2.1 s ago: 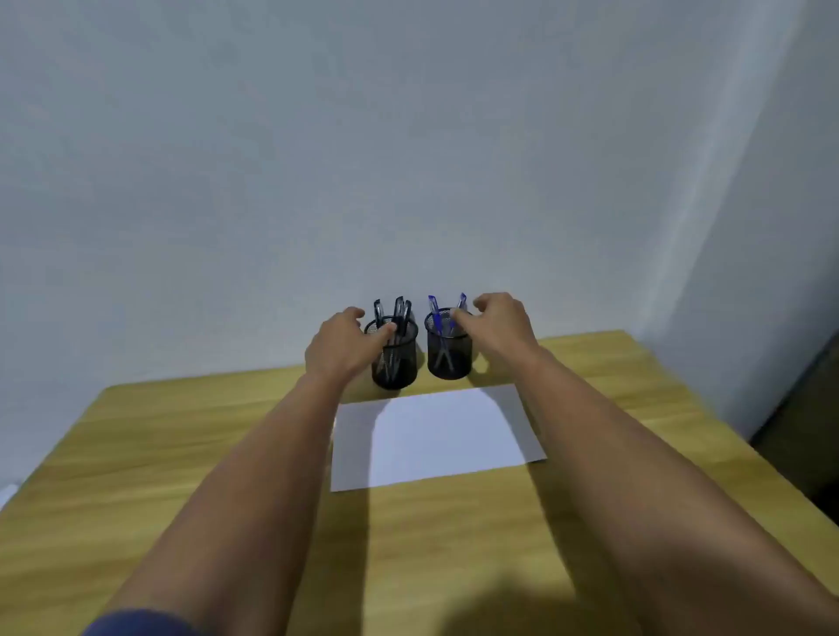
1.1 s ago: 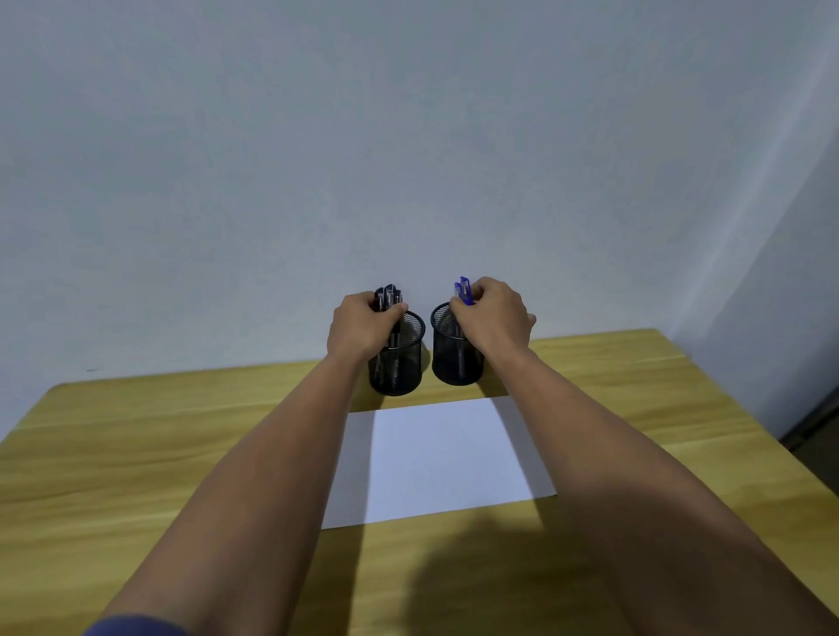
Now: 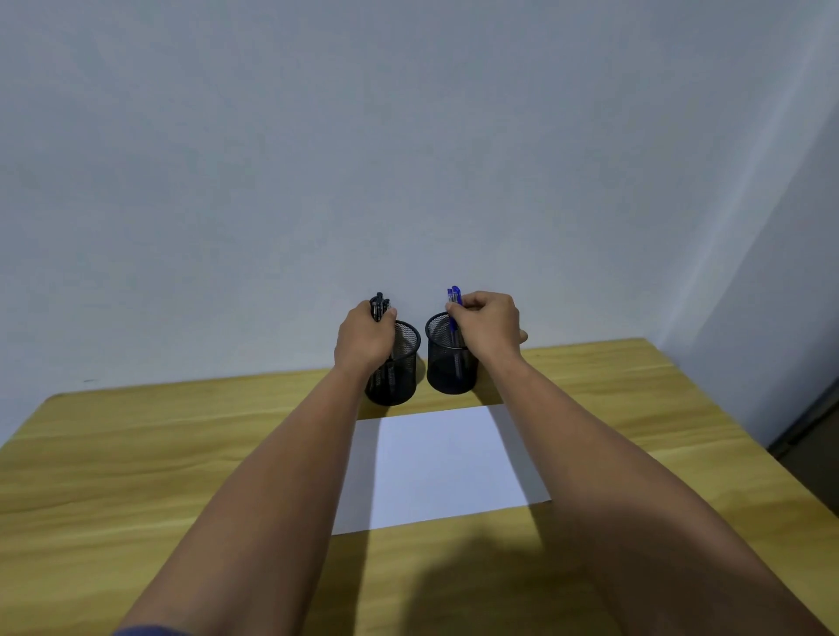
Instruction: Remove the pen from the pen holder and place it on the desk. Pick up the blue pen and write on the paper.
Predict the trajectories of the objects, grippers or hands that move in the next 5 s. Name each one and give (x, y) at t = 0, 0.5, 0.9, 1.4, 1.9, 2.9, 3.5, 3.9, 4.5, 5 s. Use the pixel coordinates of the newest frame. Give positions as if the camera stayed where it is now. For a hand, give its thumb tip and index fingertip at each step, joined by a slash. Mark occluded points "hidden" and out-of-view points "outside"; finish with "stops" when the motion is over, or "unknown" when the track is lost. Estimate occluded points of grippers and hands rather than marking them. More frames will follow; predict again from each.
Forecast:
bunch of black pens: (383, 325) (365, 274) (275, 289) (138, 492) (146, 507) (131, 537) stops
blue pen: (454, 320) (473, 281) (407, 262) (280, 435) (259, 471) (267, 462) (365, 417) (410, 417) (474, 365) (411, 432)
blue pen: (458, 320) (466, 282) (393, 270) (256, 453) (214, 494) stops
blue pen cap: hidden hidden hidden hidden (251, 433) (241, 424) (318, 451) (370, 449) hidden hidden
left hand: (389, 306)/(384, 317) (369, 247)/(366, 261) (299, 212)/(302, 231) (197, 412)/(191, 427) (192, 444)/(170, 432) (196, 442)/(194, 419) (315, 457)/(320, 456) (367, 446)/(360, 497) (293, 433)/(282, 460) (311, 442)/(303, 421)
right hand: (450, 300)/(453, 308) (463, 254)/(464, 258) (390, 223)/(395, 224) (250, 405)/(262, 412) (243, 436)/(265, 416) (255, 451)/(273, 461) (357, 414)/(357, 424) (404, 395)/(393, 420) (452, 352)/(455, 368) (406, 435)/(405, 422)

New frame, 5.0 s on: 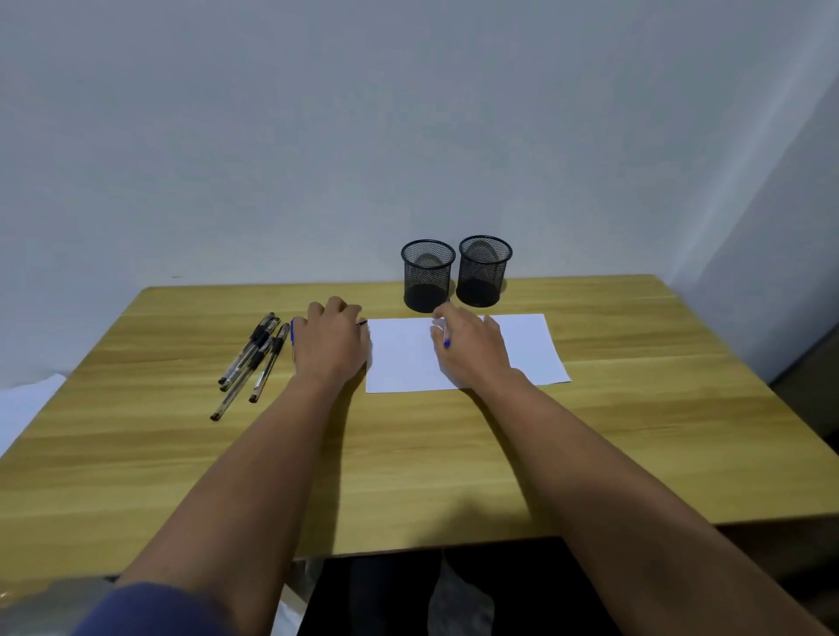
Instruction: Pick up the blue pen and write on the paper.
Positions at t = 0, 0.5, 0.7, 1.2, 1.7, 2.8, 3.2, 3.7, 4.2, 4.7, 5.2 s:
blue pen: (443, 328) (478, 354) (491, 361) (487, 329) (446, 326) (442, 333) (440, 333) (441, 332) stops
white sheet of paper: (463, 351) (494, 376) (508, 386) stops
left hand: (362, 329)/(354, 314) (410, 388)/(397, 354) (417, 396)/(402, 352) stops
right hand: (440, 328)/(438, 320) (469, 365)/(465, 352) (480, 373)/(478, 360) (476, 314)/(460, 319) (431, 319)/(418, 323) (414, 331)/(425, 351) (408, 332)/(420, 352) (413, 331)/(424, 352) (420, 335)/(432, 354) stops

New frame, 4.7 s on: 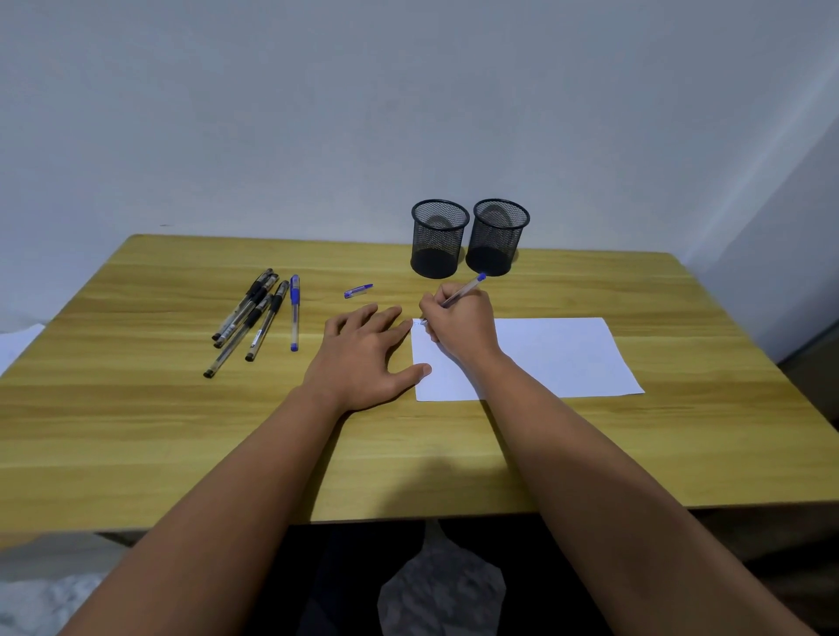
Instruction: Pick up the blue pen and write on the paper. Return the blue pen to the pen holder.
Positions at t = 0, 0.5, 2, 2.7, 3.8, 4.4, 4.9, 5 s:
blue pen: (454, 298) (457, 296) (475, 286) (487, 282) (475, 272) (477, 285) (479, 311) (478, 323)
blue pen cap: (358, 290) (358, 290) (358, 290) (364, 286) (405, 273) (443, 255) (453, 283) (461, 283)
left hand: (426, 364)/(411, 317) (426, 364)/(411, 316) (425, 364)/(410, 317) (361, 288)/(353, 273) (401, 280)/(407, 272) (427, 250)/(436, 242) (443, 275)/(452, 270) (454, 268)/(462, 261)
right hand: (429, 301)/(438, 321) (432, 299)/(443, 321) (444, 288)/(449, 303) (473, 274)/(472, 279) (478, 268)/(476, 274) (479, 295)/(474, 289) (479, 313)/(476, 318) (471, 320)/(470, 322)

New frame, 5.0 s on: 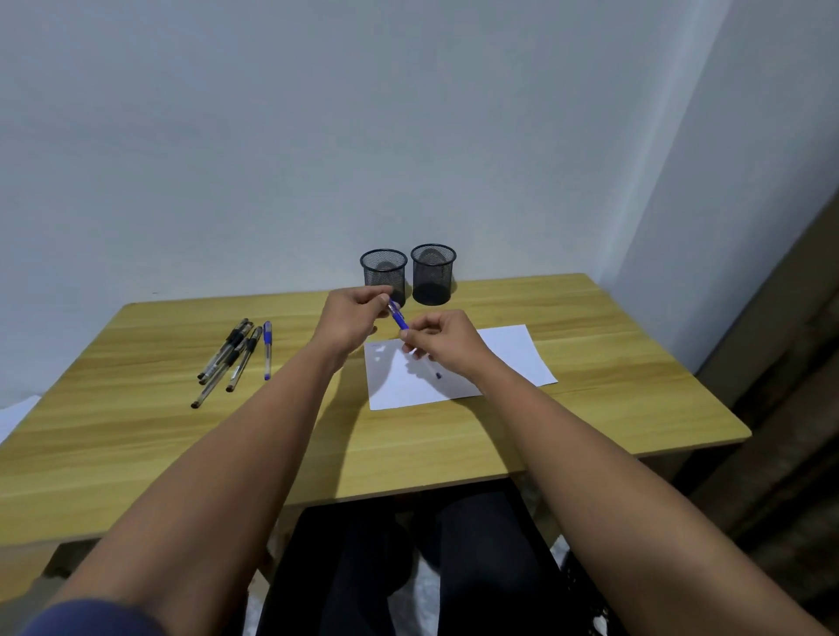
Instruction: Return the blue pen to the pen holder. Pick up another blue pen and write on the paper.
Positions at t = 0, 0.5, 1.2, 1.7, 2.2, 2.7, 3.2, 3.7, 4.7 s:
blue pen: (413, 338) (458, 218) (438, 254) (434, 260) stops
blue pen: (267, 350) (267, 350) (267, 350) (266, 351) (265, 352) (318, 310) (392, 265) (468, 265) (420, 322)
blue pen cap: (393, 307) (457, 180) (437, 228) (436, 236) stops
blue pen cap: (267, 327) (267, 327) (267, 327) (267, 328) (266, 329) (282, 319) (362, 287) (353, 332) hidden
left hand: (385, 295)/(392, 290) (434, 265)/(412, 237) (448, 273)/(417, 265) (335, 264)/(322, 259) (258, 331)/(271, 321) (286, 317)/(289, 313) (358, 285)/(354, 306) (347, 334)/(339, 354) (376, 365)/(368, 341)
right hand: (406, 336)/(406, 338) (454, 215)/(457, 214) (447, 240)/(452, 229) (371, 255)/(366, 259) (259, 359)/(282, 356) (330, 308)/(334, 314) (377, 268)/(375, 284) (457, 271)/(450, 276) (388, 320)/(399, 336)

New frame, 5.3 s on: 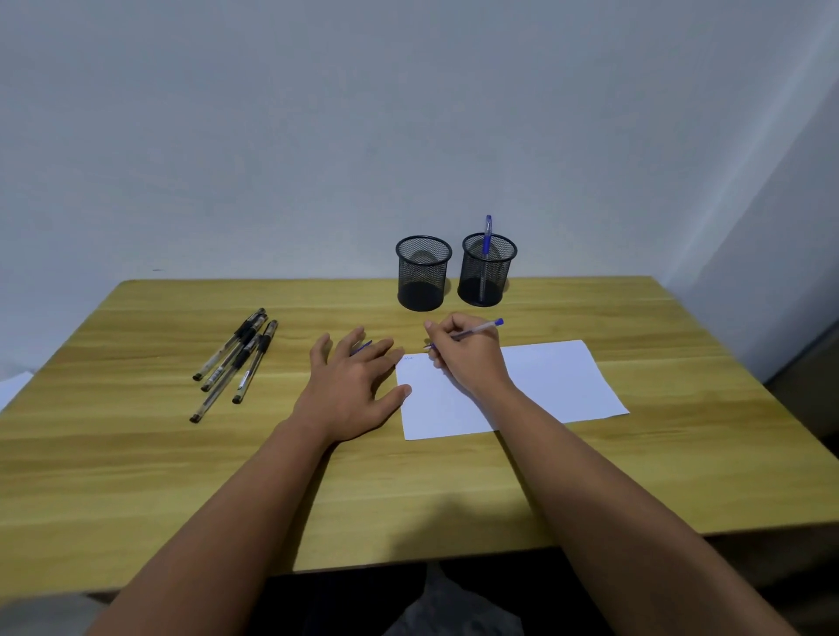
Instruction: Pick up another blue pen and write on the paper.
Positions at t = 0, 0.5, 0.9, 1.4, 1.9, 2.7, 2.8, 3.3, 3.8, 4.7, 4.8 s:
blue pen: (464, 333) (457, 337) (456, 337) (458, 337) (460, 334) (461, 333) (461, 333) (464, 332) (464, 331) (473, 309) (470, 313)
left hand: (406, 385)/(401, 348) (410, 386)/(402, 349) (411, 387)/(403, 350) (412, 388)/(405, 350) (409, 387)/(402, 351) (409, 387)/(402, 352) (411, 387)/(402, 351) (410, 388)/(402, 351) (410, 389)/(402, 351) (358, 355)/(348, 346) (355, 352)/(351, 348)
right hand: (427, 325)/(437, 349) (423, 331)/(432, 353) (422, 334)/(432, 355) (426, 333)/(437, 356) (430, 330)/(438, 355) (436, 333)/(444, 356) (438, 332)/(445, 355) (440, 332)/(447, 355) (445, 330)/(457, 353) (429, 298)/(447, 321) (426, 303)/(442, 324)

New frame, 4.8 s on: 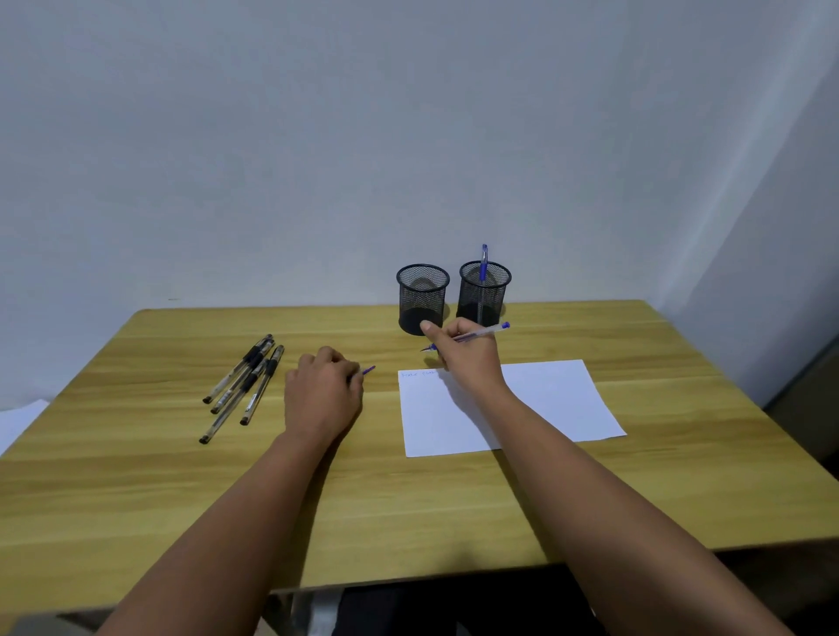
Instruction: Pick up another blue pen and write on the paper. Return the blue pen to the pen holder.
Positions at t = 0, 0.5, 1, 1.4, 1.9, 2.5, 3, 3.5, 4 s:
blue pen: (467, 336) (448, 347) (449, 349) (438, 354) (448, 363) (533, 230) (493, 279) stops
blue pen cap: (366, 371) (382, 357) (394, 358) (396, 341) (420, 340) (544, 192) (494, 253) stops
left hand: (358, 374)/(354, 371) (373, 358)/(383, 356) (387, 356)/(399, 356) (385, 338)/(389, 334) (415, 328)/(423, 333) (496, 286)/(467, 264) (508, 294)/(465, 290) (421, 271)/(391, 262) (263, 355)/(281, 339)
right hand: (425, 327)/(440, 346) (433, 342)/(432, 348) (430, 344)/(434, 349) (443, 353)/(434, 357) (447, 367)/(444, 371) (526, 236)/(535, 236) (500, 264)/(504, 261) (466, 253)/(461, 258) (291, 363)/(299, 369)

